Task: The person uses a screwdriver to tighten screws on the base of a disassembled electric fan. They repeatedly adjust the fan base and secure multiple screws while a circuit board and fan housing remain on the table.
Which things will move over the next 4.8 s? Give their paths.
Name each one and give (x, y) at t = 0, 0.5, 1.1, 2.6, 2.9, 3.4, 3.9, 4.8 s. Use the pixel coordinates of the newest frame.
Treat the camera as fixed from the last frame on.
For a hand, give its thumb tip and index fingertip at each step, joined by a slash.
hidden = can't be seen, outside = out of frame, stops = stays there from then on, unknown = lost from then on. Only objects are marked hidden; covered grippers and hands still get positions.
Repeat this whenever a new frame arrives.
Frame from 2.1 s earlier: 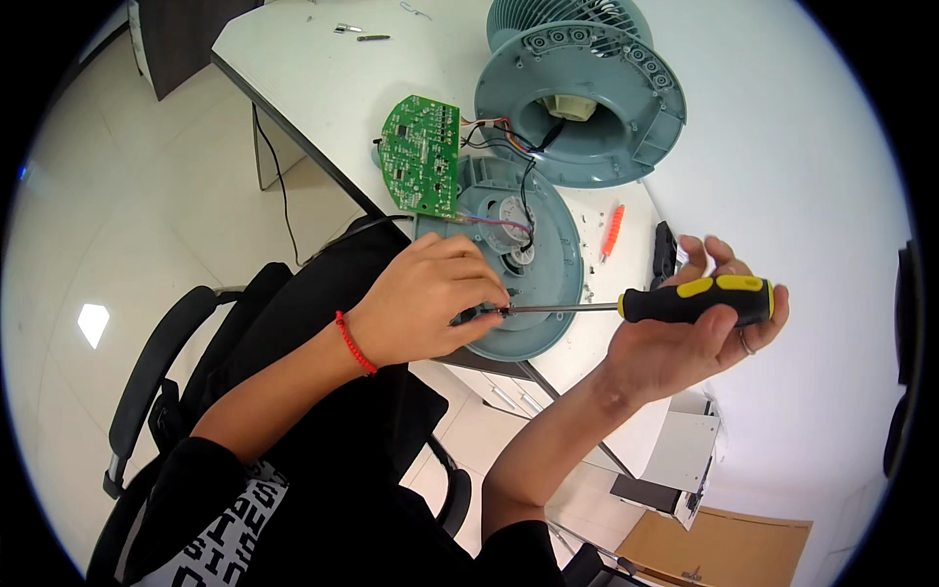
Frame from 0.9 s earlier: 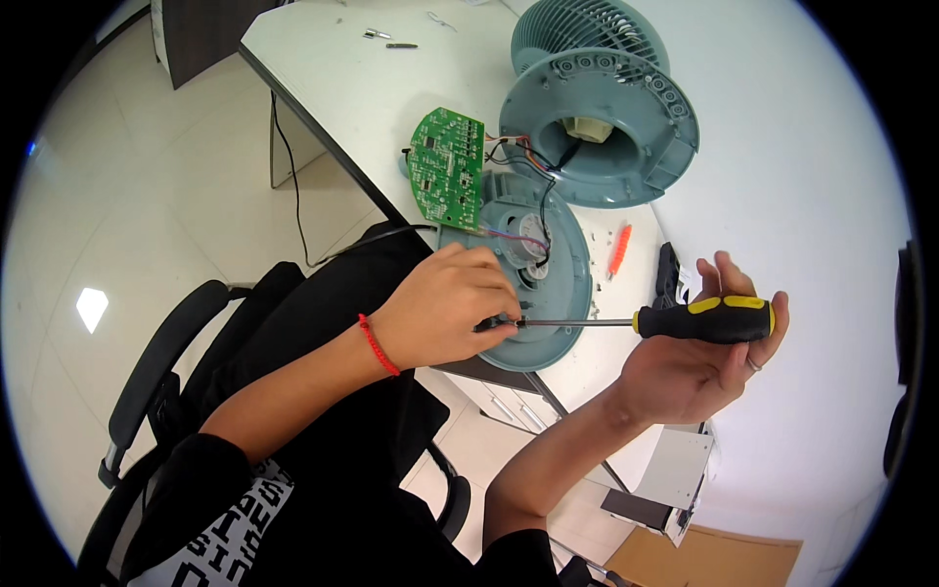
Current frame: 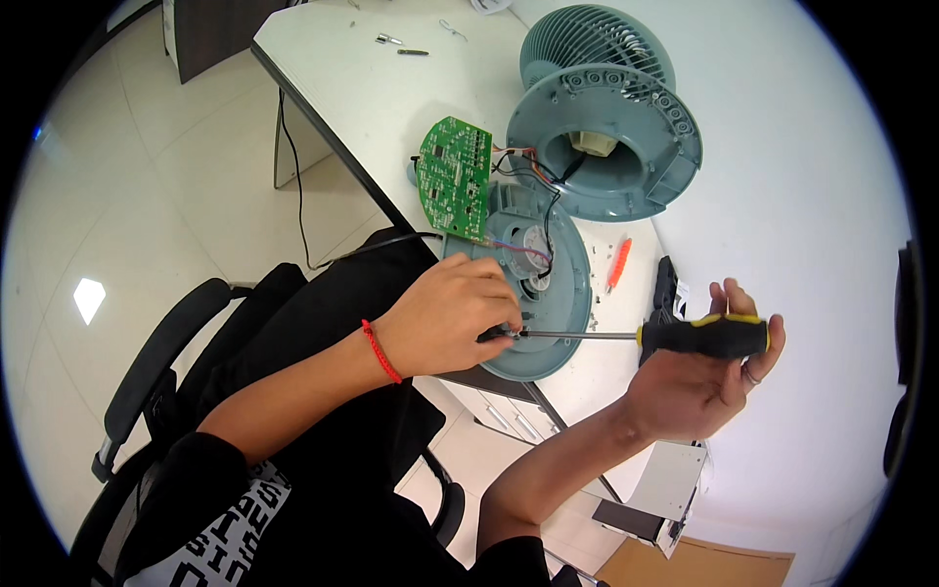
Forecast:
black and yellow screwdriver: (663, 336) (662, 334) (677, 329) (753, 357) (737, 337) (737, 341) (733, 349) (705, 352)
small metal screw: (519, 335) (520, 332) (519, 329) (534, 320) (533, 321) (529, 319) (533, 322) (532, 326)
left hand: (502, 345)/(507, 330) (508, 345)/(512, 329) (500, 330)/(509, 318) (516, 317)/(521, 304) (515, 314)/(518, 306) (513, 311)/(516, 302) (509, 310)/(519, 304) (488, 321)/(496, 314)
right hand: (744, 358)/(776, 308) (735, 347)/(768, 301) (737, 341)/(769, 289) (765, 352)/(811, 320) (762, 334)/(791, 303) (744, 334)/(786, 314) (758, 332)/(793, 319) (727, 331)/(768, 305)

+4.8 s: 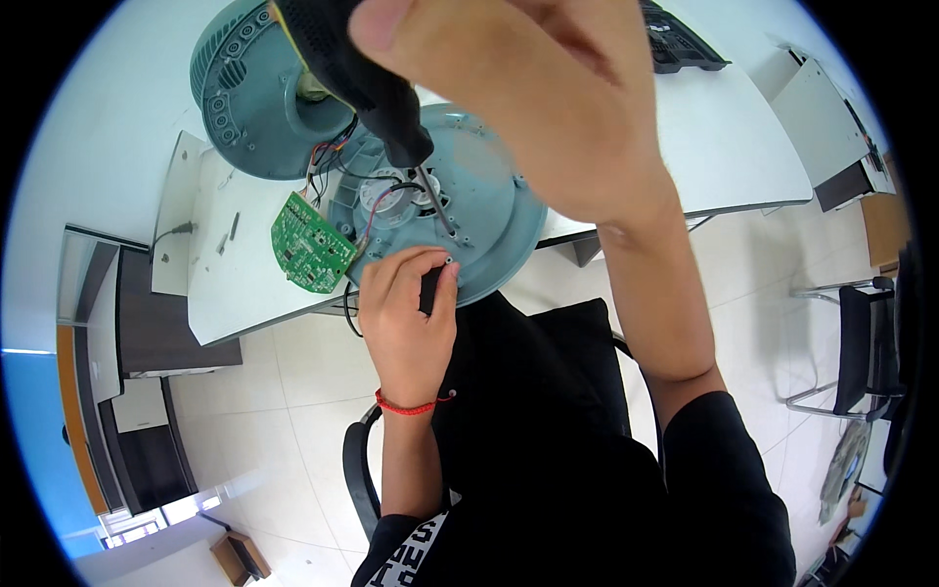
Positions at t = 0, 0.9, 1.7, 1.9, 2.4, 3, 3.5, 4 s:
black and yellow screwdriver: (389, 110) (402, 143) (415, 113) (385, 129) (384, 140) (413, 120) (452, 103) (421, 164)
small metal screw: (452, 235) (452, 235) (458, 233) (456, 234) (455, 232) (457, 231) (457, 232) (431, 245)
left hand: (447, 267)/(439, 258) (449, 271)/(441, 256) (472, 240)/(456, 224) (471, 238)/(455, 225) (474, 237)/(456, 226) (476, 236)/(458, 225) (476, 236)/(457, 224) (424, 306)/(418, 304)
right hand: (337, 70)/(252, 12) (336, 71)/(250, 12) (394, 11)/outside (377, 9)/outside (363, 22)/outside (441, 7)/outside outside outside

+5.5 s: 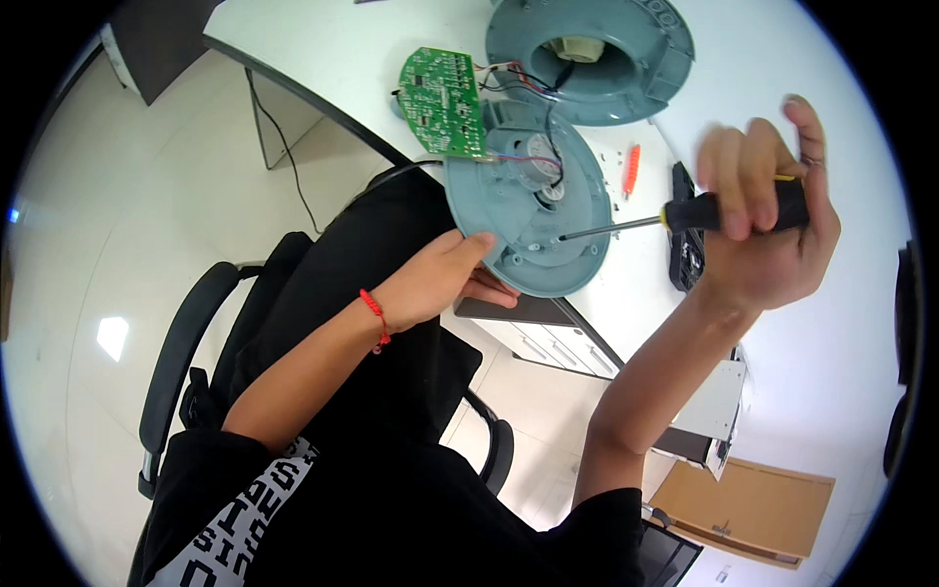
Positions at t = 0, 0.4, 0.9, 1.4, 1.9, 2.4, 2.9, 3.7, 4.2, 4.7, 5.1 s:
black and yellow screwdriver: (687, 214) (674, 185) (668, 203) (685, 215) (690, 218) (693, 233) (694, 227) (693, 192) (694, 218) (772, 183) (626, 150)
round teal fan base plate: (530, 201) (519, 197) (522, 197) (515, 189) (521, 193) (522, 189) (528, 191) (519, 190) (518, 191) (519, 185) (481, 199)
left hand: (491, 229)/(512, 256) (482, 225)/(509, 254) (503, 228)/(514, 267) (514, 245)/(525, 249) (526, 253)/(534, 248) (526, 255)/(533, 248) (525, 258)/(539, 256) (522, 254)/(537, 250) (521, 255)/(531, 248) (503, 250)/(511, 248) (472, 240)/(475, 245)
right hand: (824, 185)/(799, 115) (787, 124)/(746, 82) (806, 163)/(786, 129) (821, 217)/(823, 228) (822, 213)/(818, 210) (825, 252)/(837, 221) (843, 247)/(846, 245) (814, 164)/(789, 115) (830, 220)/(825, 216) (789, 160)/(798, 67) (727, 72)/(719, 12)

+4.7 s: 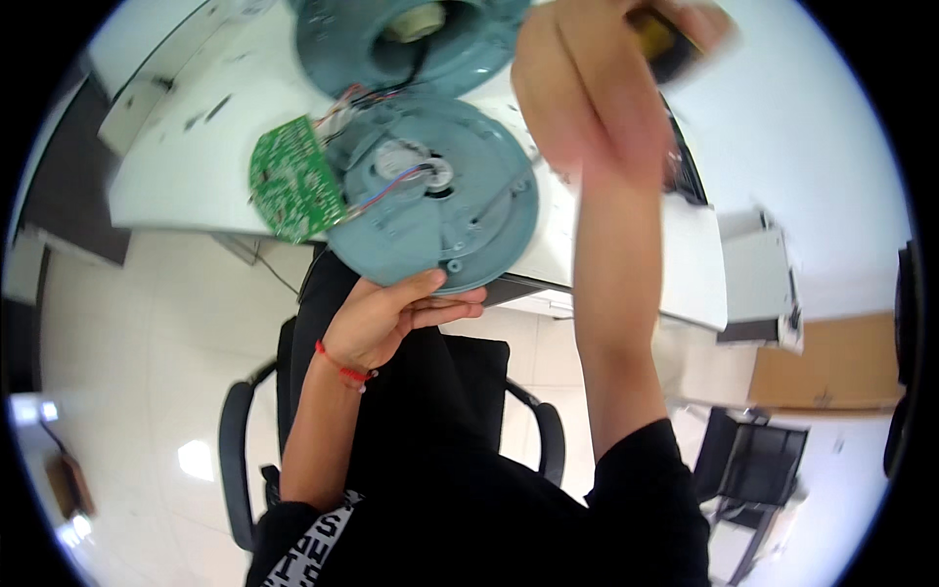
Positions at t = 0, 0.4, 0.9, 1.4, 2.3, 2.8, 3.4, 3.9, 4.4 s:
black and yellow screwdriver: (656, 47) (455, 130) (377, 91) (420, 101) (514, 135) (552, 99) (572, 120) (540, 98) (533, 89)
round teal fan base plate: (433, 194) (409, 226) (400, 225) (473, 166) (413, 226) (421, 211) (426, 220) stops
left hand: (439, 271)/(455, 259) (409, 275)/(425, 269) (390, 271)/(413, 272) (373, 271)/(398, 263) (403, 268)/(427, 274) (407, 274)/(436, 288) (403, 282)/(422, 268) (403, 281)/(421, 266) (406, 283)/(427, 282)

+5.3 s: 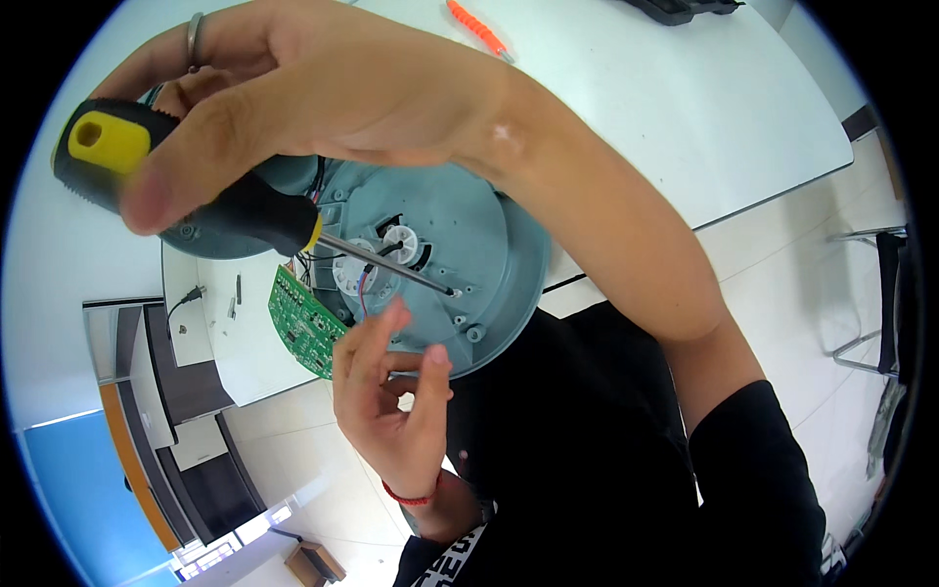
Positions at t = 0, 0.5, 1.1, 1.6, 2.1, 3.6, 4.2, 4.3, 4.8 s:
black and yellow screwdriver: (264, 213) (262, 216) (265, 202) (282, 175) (284, 180) (261, 201) (234, 205) (228, 197) (236, 257)
small metal screw: (453, 292) (454, 291) (451, 288) (451, 289) (449, 289) (446, 289) (386, 309) (379, 310) (380, 338)
left hand: (436, 343)/(401, 305) (453, 304)/(438, 289) (454, 297)/(436, 292) (456, 291)/(434, 295) (457, 288)/(433, 294) (454, 293)/(434, 293) (389, 312)/(379, 310) (379, 318)/(370, 316) (380, 342)/(370, 337)
right hand: (151, 233)/(133, 159) (154, 189)/(126, 160) (170, 104)/(110, 117) (148, 21)/(89, 109) (154, 50)/(97, 112) (123, 101)/(120, 142) (105, 160)/(128, 111) (81, 180)/(118, 105) (157, 283)/(147, 116)

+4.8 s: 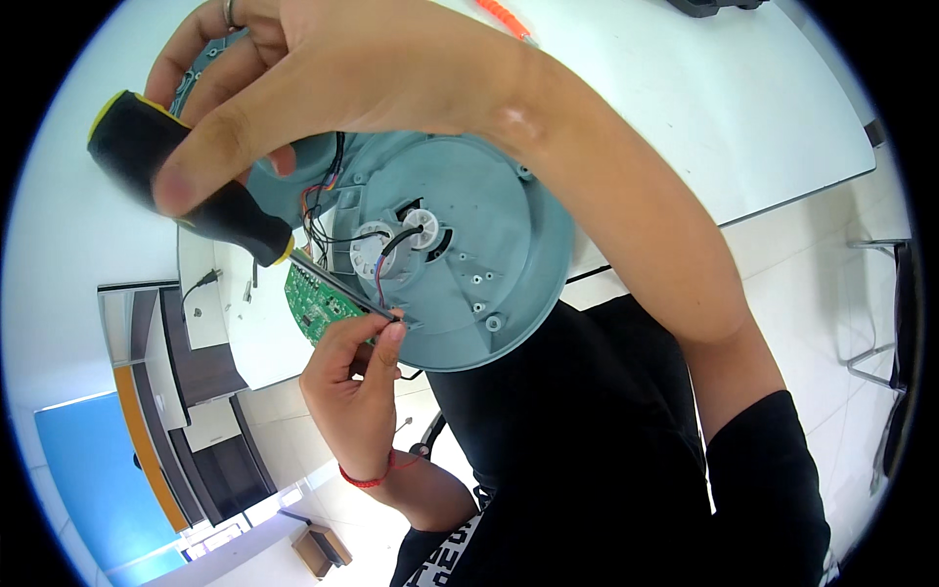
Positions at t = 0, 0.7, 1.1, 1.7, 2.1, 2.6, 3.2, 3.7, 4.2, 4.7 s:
black and yellow screwdriver: (249, 226) (247, 178) (269, 129) (270, 144) (265, 138) (265, 141) (305, 155) (302, 196) (295, 173) (294, 202)
small metal screw: (398, 320) (400, 320) (386, 345) (352, 320) (346, 315) (346, 305) (428, 305) (483, 309) (470, 290) (471, 296)
left hand: (397, 325)/(388, 319) (394, 326)/(391, 324) (365, 350)/(371, 325) (346, 317)/(341, 295) (343, 316)/(336, 289) (334, 306)/(330, 283) (432, 319)/(408, 289) (476, 317)/(457, 302) (457, 300)/(437, 276) (461, 307)/(446, 290)
right hand: (161, 246)/(161, 87) (164, 198)/(186, 38) (228, 54)/(258, 29) (250, 88)/(289, 40) (252, 84)/(285, 39) (247, 79)/(277, 34) (241, 74)/(241, 46) (214, 175)/(196, 102) (185, 117)/(172, 76) (195, 186)/(176, 113)

